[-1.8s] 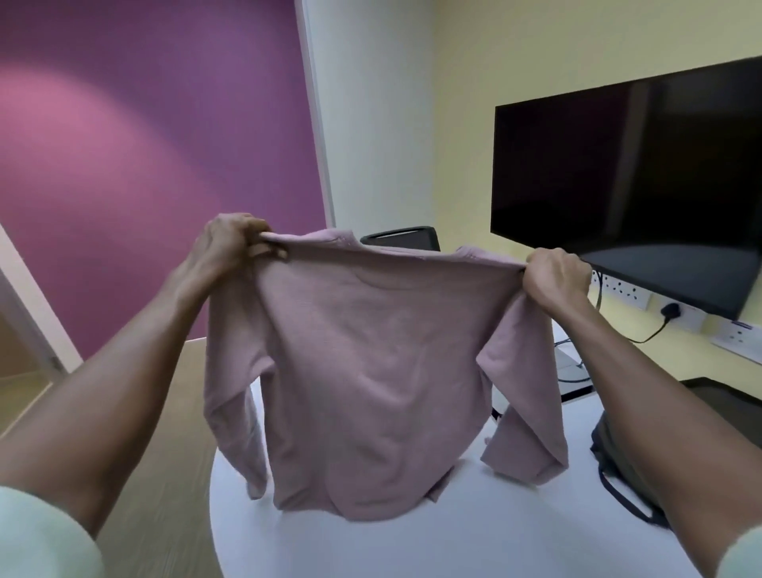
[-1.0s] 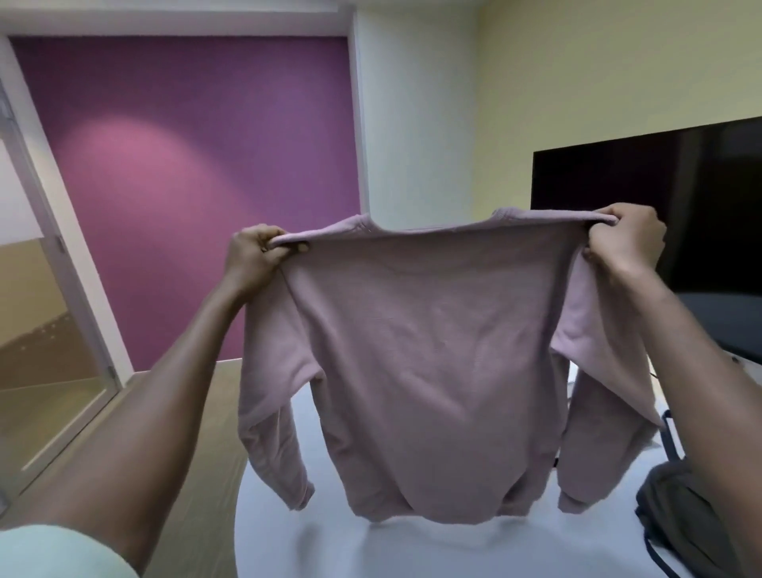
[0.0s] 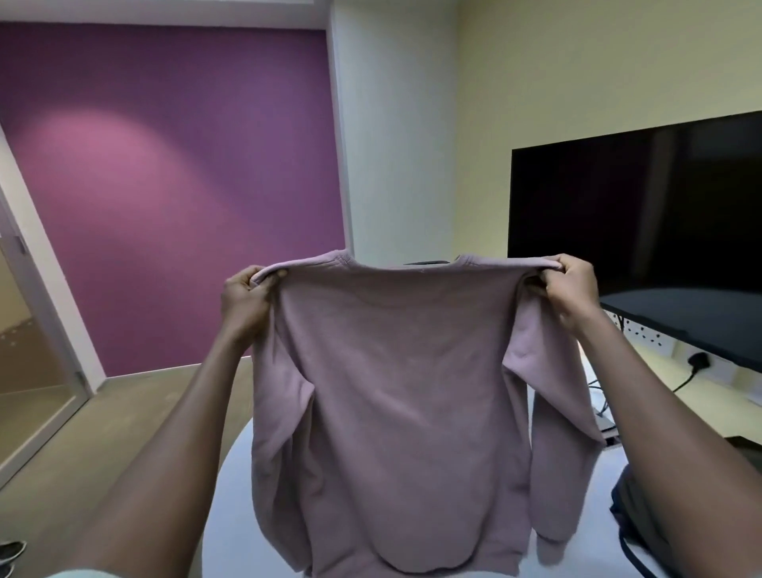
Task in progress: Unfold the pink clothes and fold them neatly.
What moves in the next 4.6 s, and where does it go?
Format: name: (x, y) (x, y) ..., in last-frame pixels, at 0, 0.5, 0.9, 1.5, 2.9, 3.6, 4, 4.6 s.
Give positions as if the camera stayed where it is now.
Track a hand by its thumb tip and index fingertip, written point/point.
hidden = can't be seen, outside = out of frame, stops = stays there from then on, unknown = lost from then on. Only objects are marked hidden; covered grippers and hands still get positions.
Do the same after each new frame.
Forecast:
pink sweatshirt: (413, 411) (392, 364) (411, 397) (420, 483) (379, 468) (390, 475) (386, 484) (384, 484)
left hand: (283, 271)/(279, 284) (272, 257)/(262, 276) (278, 247)/(280, 263) (306, 354)/(298, 363) (310, 402)/(297, 399) (300, 477)/(278, 442) (255, 527)/(246, 532) (266, 507)/(268, 513)
right hand: (544, 281)/(532, 273) (553, 267)/(539, 259) (588, 245)/(575, 237) (525, 345)/(511, 335) (398, 400)/(398, 387) (365, 494)/(362, 486) (346, 565)/(345, 553) outside

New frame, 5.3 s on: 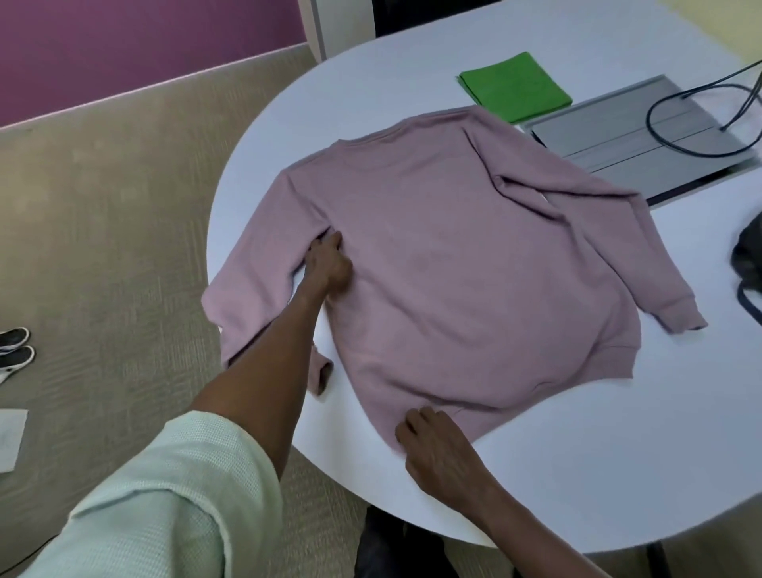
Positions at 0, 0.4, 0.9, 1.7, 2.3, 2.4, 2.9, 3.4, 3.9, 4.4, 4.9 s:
pink sweatshirt: (458, 265) (456, 263) (451, 267) (446, 279) (446, 273) (446, 272) (447, 273) (452, 273) (448, 279) (439, 277) (440, 281)
left hand: (341, 261)/(337, 245) (311, 239)/(300, 223) (314, 253)/(301, 238) (392, 301)/(378, 283) (503, 453)/(477, 397) (507, 447)/(477, 401) (482, 443)/(475, 386) (461, 447)/(474, 410) (472, 550)/(484, 460) (491, 465)/(478, 434) (515, 436)/(491, 382)
right hand: (429, 452)/(417, 451) (424, 456)/(410, 446) (408, 483)/(409, 469) (465, 424)/(460, 422) (524, 370)/(549, 396) (519, 369)/(528, 389) (518, 369)/(550, 370) (555, 384)/(601, 388) (626, 370)/(675, 385) (627, 371)/(631, 350) (627, 354)/(634, 357)

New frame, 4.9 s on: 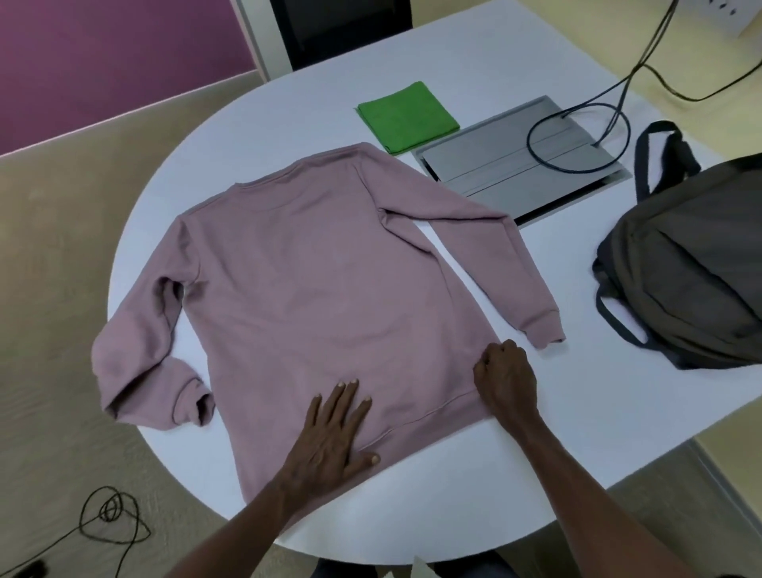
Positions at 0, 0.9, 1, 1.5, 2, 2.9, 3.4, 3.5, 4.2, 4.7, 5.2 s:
pink sweatshirt: (331, 307) (327, 317) (328, 316) (320, 307) (325, 305) (346, 298) (346, 298) (346, 298) (349, 302) (356, 300) (366, 300)
left hand: (378, 454)/(366, 403) (398, 216)/(394, 195) (395, 207)/(393, 203) (404, 196)/(399, 190) (414, 233)/(404, 218) (341, 346)/(329, 315) (167, 387)/(146, 361) (128, 382)/(102, 367) (107, 325)/(108, 336) (122, 293)/(146, 294) (174, 242)/(177, 248)
right hand: (491, 367)/(493, 371) (424, 296)/(429, 268) (424, 295)/(430, 266) (423, 298)/(430, 267) (407, 301)/(425, 265) (368, 398)/(397, 371) (251, 475)/(272, 452) (241, 476)/(258, 459) (262, 484)/(260, 456) (277, 454)/(282, 441) (249, 458)/(265, 441)

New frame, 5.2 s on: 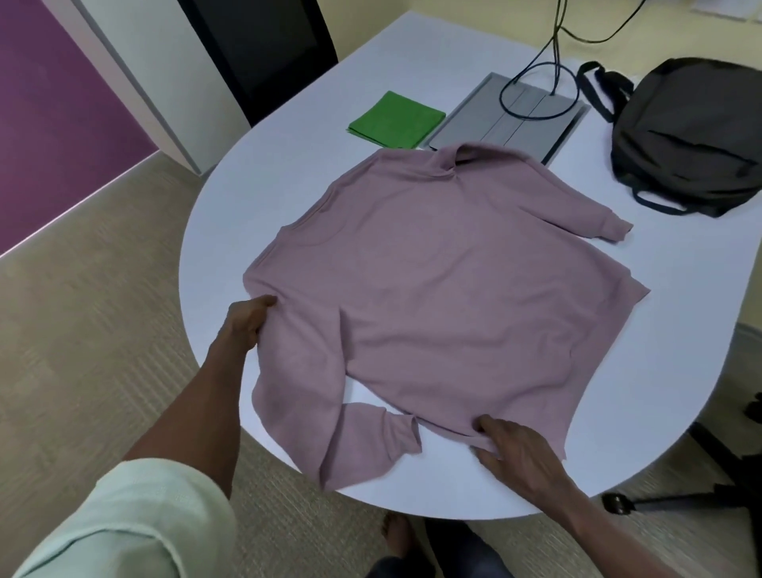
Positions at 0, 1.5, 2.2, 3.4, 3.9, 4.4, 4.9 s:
pink sweatshirt: (443, 286) (437, 285) (456, 270) (470, 261) (470, 254) (467, 265) (467, 263)
left hand: (276, 295)/(268, 306) (252, 296)/(244, 312) (281, 214)/(274, 224) (330, 258)/(327, 266) (353, 182)/(358, 191) (326, 214)/(326, 204) (336, 212)/(314, 216)
right hand: (477, 450)/(478, 428) (483, 432)/(478, 428) (513, 370)/(534, 391) (335, 328)/(354, 313) (404, 187)/(420, 188) (445, 203)/(445, 196) (408, 249)/(410, 265)

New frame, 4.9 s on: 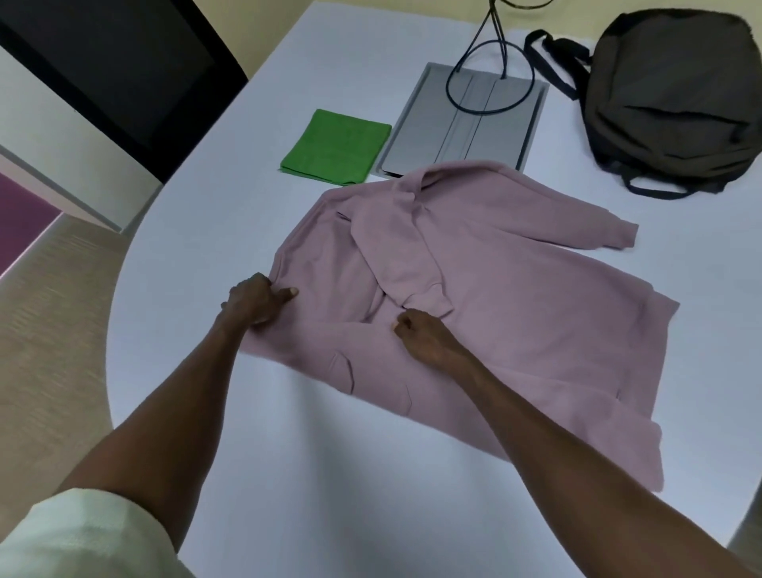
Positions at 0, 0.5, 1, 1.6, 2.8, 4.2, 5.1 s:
pink sweatshirt: (464, 310) (453, 305) (446, 308) (449, 312) (450, 304) (451, 305) (452, 317)
left hand: (294, 288)/(267, 296) (289, 268)/(282, 267) (278, 291)/(260, 287) (375, 347)/(311, 318) (402, 341)/(333, 316) (346, 267)/(373, 295) (335, 290)/(338, 284)
right hand: (395, 322)/(402, 338) (383, 312)/(396, 310) (409, 352)/(411, 335) (489, 430)/(495, 383) (419, 313)/(421, 303) (459, 207)/(436, 184) (586, 451)/(550, 414)

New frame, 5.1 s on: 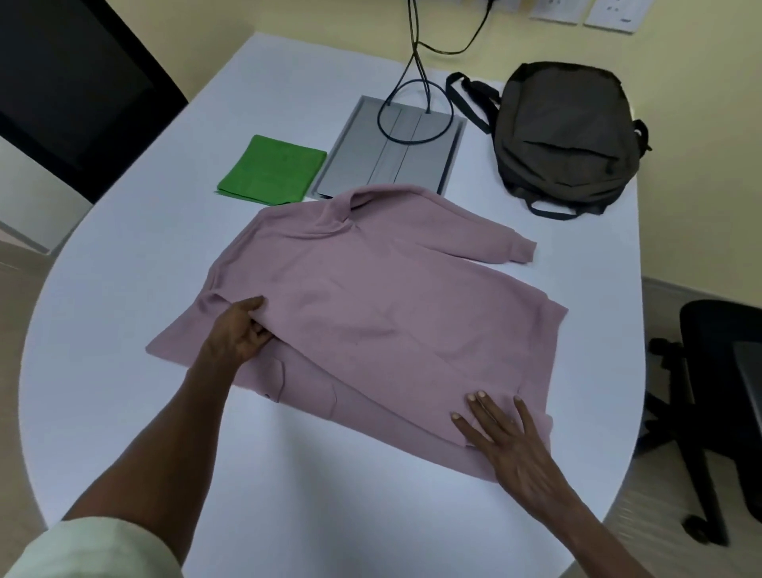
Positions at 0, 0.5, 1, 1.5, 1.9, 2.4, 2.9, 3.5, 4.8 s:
pink sweatshirt: (381, 328) (380, 329) (379, 331) (379, 331) (379, 331) (387, 331) (378, 326) (373, 363) (369, 362)
left hand: (267, 307)/(270, 301) (254, 322)/(242, 322) (280, 319)/(254, 296) (298, 314)/(265, 296) (272, 246)/(265, 234) (277, 223)/(251, 207) (253, 181)/(253, 211) (214, 305)/(193, 305) (294, 349)/(292, 345)
right hand: (493, 441)/(463, 411) (465, 440)/(459, 424) (424, 447)/(431, 400) (430, 407)/(432, 395) (517, 321)/(519, 308) (489, 291)/(499, 267) (486, 293)/(488, 297) (493, 432)/(464, 414) (316, 258)/(326, 258)

